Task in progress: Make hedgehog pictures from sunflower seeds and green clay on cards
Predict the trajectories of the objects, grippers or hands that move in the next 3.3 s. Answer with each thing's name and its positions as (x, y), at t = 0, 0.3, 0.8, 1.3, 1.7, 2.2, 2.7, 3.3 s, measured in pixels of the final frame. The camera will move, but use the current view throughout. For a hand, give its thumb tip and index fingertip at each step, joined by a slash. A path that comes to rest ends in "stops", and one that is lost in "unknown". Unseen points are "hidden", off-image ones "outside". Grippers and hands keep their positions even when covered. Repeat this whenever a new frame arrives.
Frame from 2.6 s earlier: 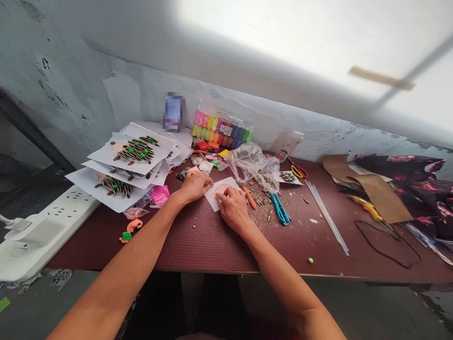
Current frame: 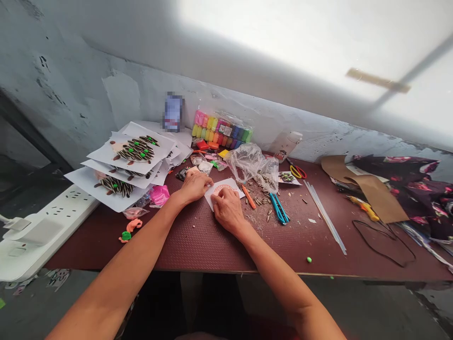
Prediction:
right hand: (215, 201)/(212, 201) (214, 203)/(210, 204) (211, 204)/(207, 203) (222, 194)/(217, 194) (219, 196)/(217, 197) stops

